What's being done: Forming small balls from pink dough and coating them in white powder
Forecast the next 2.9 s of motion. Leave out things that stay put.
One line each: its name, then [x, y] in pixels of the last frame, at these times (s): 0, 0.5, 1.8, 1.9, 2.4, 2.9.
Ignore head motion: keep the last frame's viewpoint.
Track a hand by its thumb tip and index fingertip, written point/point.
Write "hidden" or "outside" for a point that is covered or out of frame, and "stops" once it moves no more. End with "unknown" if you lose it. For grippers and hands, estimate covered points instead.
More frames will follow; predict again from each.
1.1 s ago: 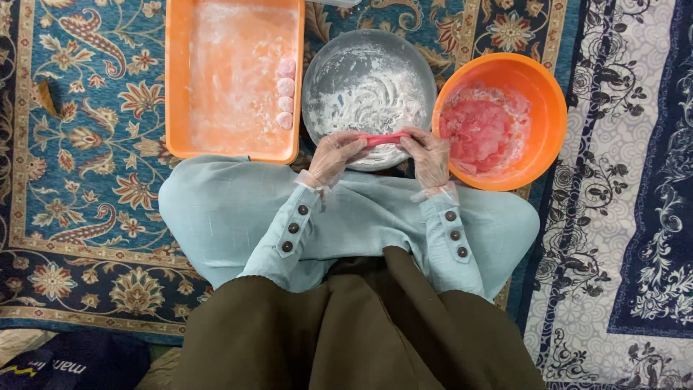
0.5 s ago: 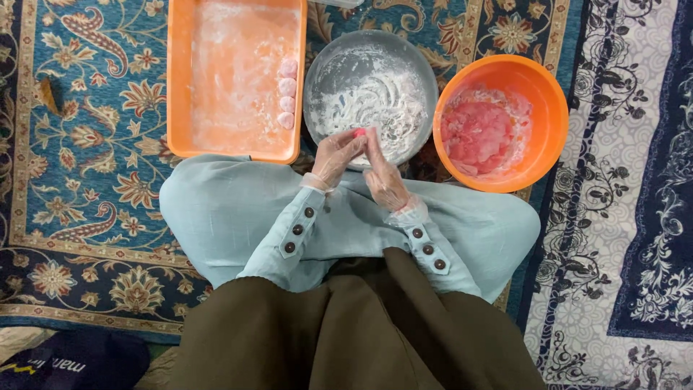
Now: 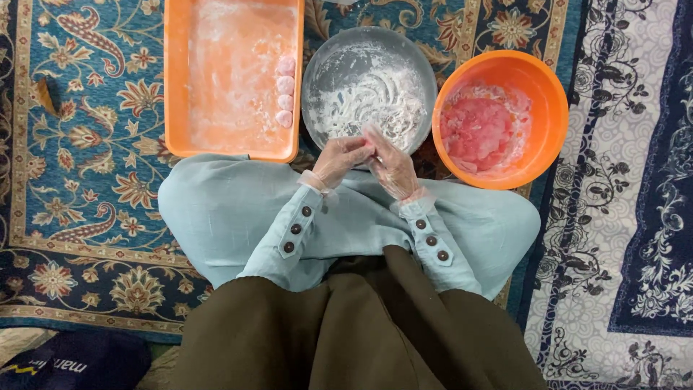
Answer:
left hand: [376, 148]/[376, 141] [372, 145]/[372, 142] [374, 142]/[370, 128] [369, 140]/[368, 128] [379, 148]/[381, 143] [368, 144]/[371, 144]
right hand: [362, 155]/[364, 130] [381, 149]/[381, 139] [363, 171]/[376, 124] [367, 173]/[374, 124] [366, 157]/[365, 137] [386, 149]/[387, 140]

